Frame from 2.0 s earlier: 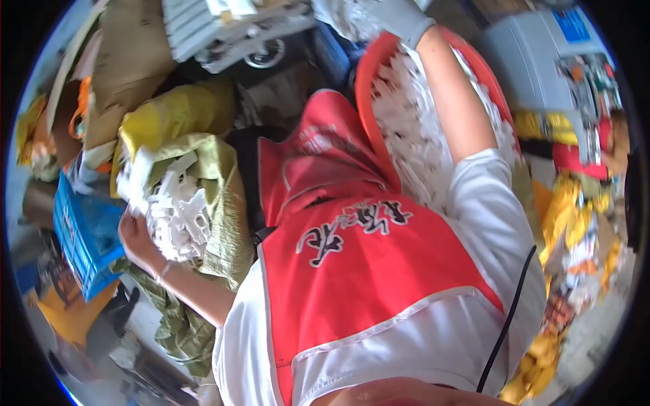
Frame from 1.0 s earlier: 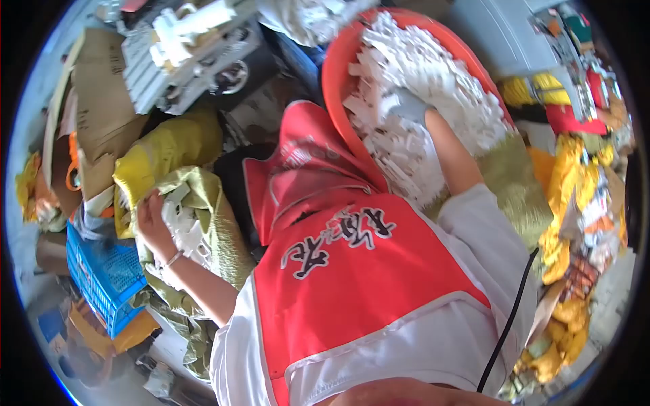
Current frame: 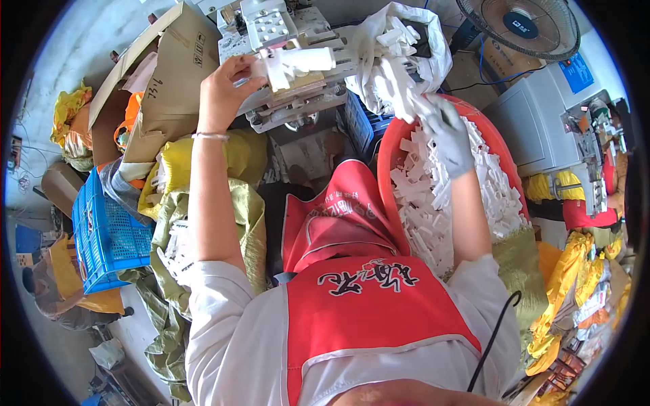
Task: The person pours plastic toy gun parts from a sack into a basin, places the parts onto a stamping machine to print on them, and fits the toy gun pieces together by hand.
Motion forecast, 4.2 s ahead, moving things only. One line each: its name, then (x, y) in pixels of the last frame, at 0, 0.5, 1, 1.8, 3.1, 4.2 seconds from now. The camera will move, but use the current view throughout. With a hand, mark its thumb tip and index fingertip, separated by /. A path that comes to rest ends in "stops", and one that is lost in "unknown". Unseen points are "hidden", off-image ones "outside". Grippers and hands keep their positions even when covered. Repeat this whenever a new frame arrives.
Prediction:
white plastic toy gun part: (289, 64) (214, 138) hidden hidden hidden hidden
white plastic toy gun part: (403, 91) (287, 67) (308, 79) (308, 79) (270, 63) hidden
white plastic toy gun part: hidden hidden hidden hidden (369, 57) (299, 63)
left hand: (261, 82)/(250, 65) (199, 169)/(185, 158) (168, 275)/(158, 267) (244, 259)/(241, 254) (242, 88)/(231, 72) (177, 231)/(174, 222)
right hand: (427, 116)/(426, 99) (324, 68)/(312, 49) (447, 140)/(443, 134) (396, 172)/(396, 165) (407, 79)/(402, 62) (454, 171)/(461, 164)

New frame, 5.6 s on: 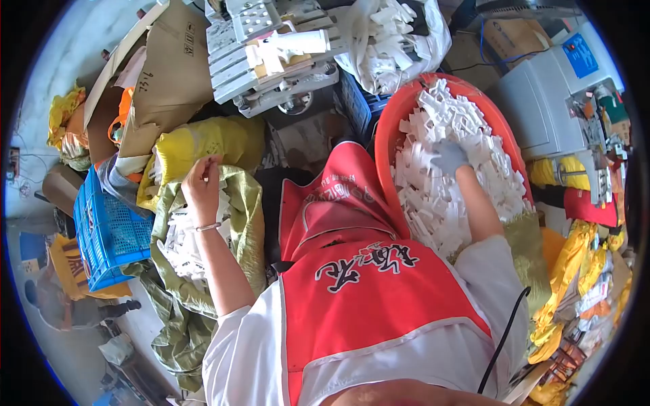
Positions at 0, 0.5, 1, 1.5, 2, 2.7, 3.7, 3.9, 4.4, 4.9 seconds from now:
white plastic toy gun part: (284, 49) (283, 45) (209, 89) (179, 185) hidden hidden hidden hidden hidden hidden
white plastic toy gun part: (421, 157) (424, 136) (285, 35) (285, 46) (285, 46) (285, 46) (193, 148) (172, 201) hidden hidden
white plastic toy gun part: hidden hidden hidden hidden hidden (420, 128) (280, 43) stops
left hand: (212, 163)/(214, 157) (244, 65)/(238, 52) (193, 120)/(183, 110) (174, 214)/(168, 204) (173, 222)/(173, 217) (231, 84)/(220, 68) (183, 181)/(174, 173) (168, 229)/(160, 221) (181, 211)/(181, 207) (194, 175)/(195, 169)
right hand: (436, 161)/(436, 150) (436, 146)/(431, 133) (321, 44)/(306, 19) (425, 102)/(419, 93) (429, 129)/(438, 115) (439, 143)/(439, 131) (325, 46)/(315, 33) (412, 85)/(410, 80) (407, 150)/(404, 146) (427, 173)/(425, 160)

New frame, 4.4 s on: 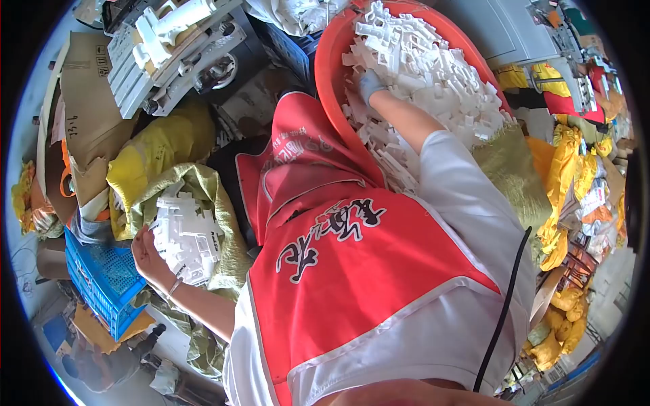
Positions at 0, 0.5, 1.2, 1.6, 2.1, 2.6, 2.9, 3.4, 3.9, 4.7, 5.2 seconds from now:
white plastic toy gun part: (168, 29) (168, 29) (176, 30) (153, 39) (126, 157) hidden hidden hidden hidden hidden hidden
white plastic toy gun part: hidden (376, 99) (345, 47) outside (166, 28) (168, 29) (168, 29) (168, 29) (168, 29) (130, 81) (132, 232)
white plastic toy gun part: hidden hidden hidden hidden hidden hidden hidden (390, 50) (403, 86) (179, 1) (160, 36)
left hand: (145, 236)/(144, 231) (139, 197)/(138, 191) (143, 63)/(123, 48) (124, 80)/(104, 71) (125, 197)/(107, 193) (148, 286)/(139, 282) (148, 267)/(143, 262) (148, 238)/(147, 233) (122, 164)/(118, 158) (116, 126)/(102, 122) (142, 261)/(132, 261)
right hand: (358, 83)/(353, 79) (385, 102)/(379, 89) (382, 64)/(376, 45) (315, 1)/outside (207, 15)/(194, 2) (390, 49)/(393, 35) (377, 59)/(373, 40) (393, 47)/(401, 32) (423, 91)/(417, 75) outside outside

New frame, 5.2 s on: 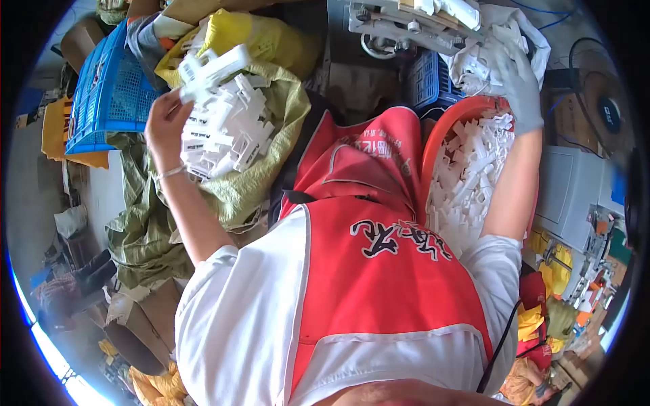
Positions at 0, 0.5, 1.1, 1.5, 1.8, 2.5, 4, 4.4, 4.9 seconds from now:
white plastic toy gun part: (447, 8) (447, 8) (447, 8) (447, 8) (447, 8) outside hidden hidden hidden
white plastic toy gun part: hidden hidden hidden hidden hidden (484, 16) outside stops
green woven sack: (234, 140) (234, 140) (234, 140) (234, 140) (234, 140) (234, 140) (196, 164) (213, 144) (206, 141)
left hand: (189, 105)/(178, 95) (186, 115)/(183, 113) (262, 95)/(257, 97) (280, 61)/(273, 63) outside outside (123, 232)/(122, 230) (150, 181)/(147, 176) (215, 172)/(220, 167)
right hand: (500, 51)/(497, 36) (482, 172)/(483, 167) (475, 141)/(479, 133) (500, 150)/(505, 147) (509, 173)/(510, 169) (517, 50)/(512, 38) (222, 72)/(212, 70) (353, 128)/(352, 113) (474, 166)/(474, 162)

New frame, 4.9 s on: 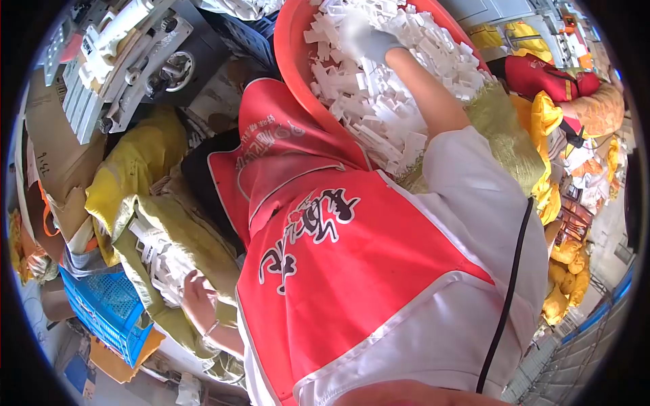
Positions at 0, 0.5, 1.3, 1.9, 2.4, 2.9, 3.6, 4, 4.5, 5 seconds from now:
white plastic toy gun part: (110, 39) (110, 39) (101, 29) (88, 197) (140, 288) hidden hidden hidden hidden hidden
white plastic toy gun part: hidden (321, 49) outside (101, 40) (101, 40) (101, 40) (99, 34) (53, 152) (116, 274) hidden
white plastic toy gun part: hidden hidden hidden hidden hidden (318, 43) outside (109, 24) (111, 27) (113, 29)
left hand: (197, 281)/(197, 273) (160, 225)/(156, 223) (75, 88)/(61, 79) (103, 234)/(93, 231) (156, 308)/(148, 307) (145, 295)/(141, 293) (91, 65)/(77, 56) (68, 184)/(60, 179) (136, 296)/(128, 292) (136, 276)/(131, 268)
right hand: (360, 48)/(358, 45) (338, 63)/(328, 46) outside outside (333, 52)/(331, 38) (326, 51)/(327, 36) outside (128, 9)/(107, 5) outside (350, 36)/(350, 26)

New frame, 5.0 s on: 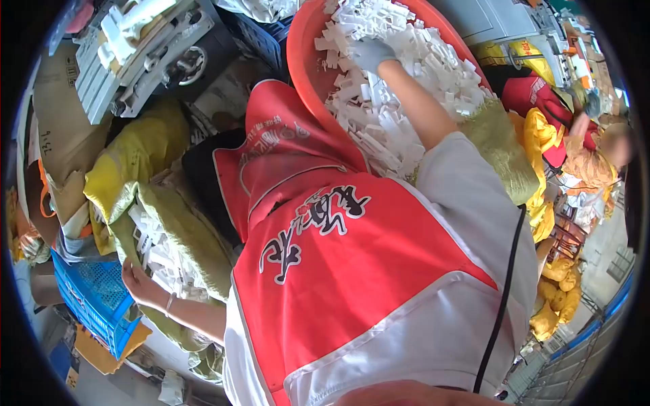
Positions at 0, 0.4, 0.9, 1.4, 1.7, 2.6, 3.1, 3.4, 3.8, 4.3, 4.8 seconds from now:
white plastic toy gun part: (129, 28) (129, 28) (129, 28) (129, 28) (133, 23) (104, 219) hidden hidden hidden hidden hidden
white plastic toy gun part: hidden (329, 52) (315, 69) (313, 66) (312, 4) (132, 26) (132, 26) (132, 26) (131, 24) (82, 110) (117, 239)
white plastic toy gun part: hidden hidden hidden hidden hidden hidden hidden hidden (326, 16) (146, 5) (136, 23)
left hand: (132, 270)/(127, 262) (149, 247)/(148, 236) (159, 171)/(162, 160) (98, 114)/(97, 102) (106, 60)/(94, 51) (116, 249)/(111, 245) (133, 281)/(130, 278) (103, 215)/(102, 210) (95, 77)/(84, 70) (80, 156)/(70, 152) (126, 270)/(117, 265)
right hand: (354, 53)/(355, 43) (341, 61)/(342, 36) (315, 71)/(311, 75) (305, 69)/(308, 64) (317, 22)/(313, 4) (288, 6)/outside (348, 57)/(348, 52) (331, 73)/(333, 69) (342, 25)/(333, 15) outside (310, 3)/(311, 8)

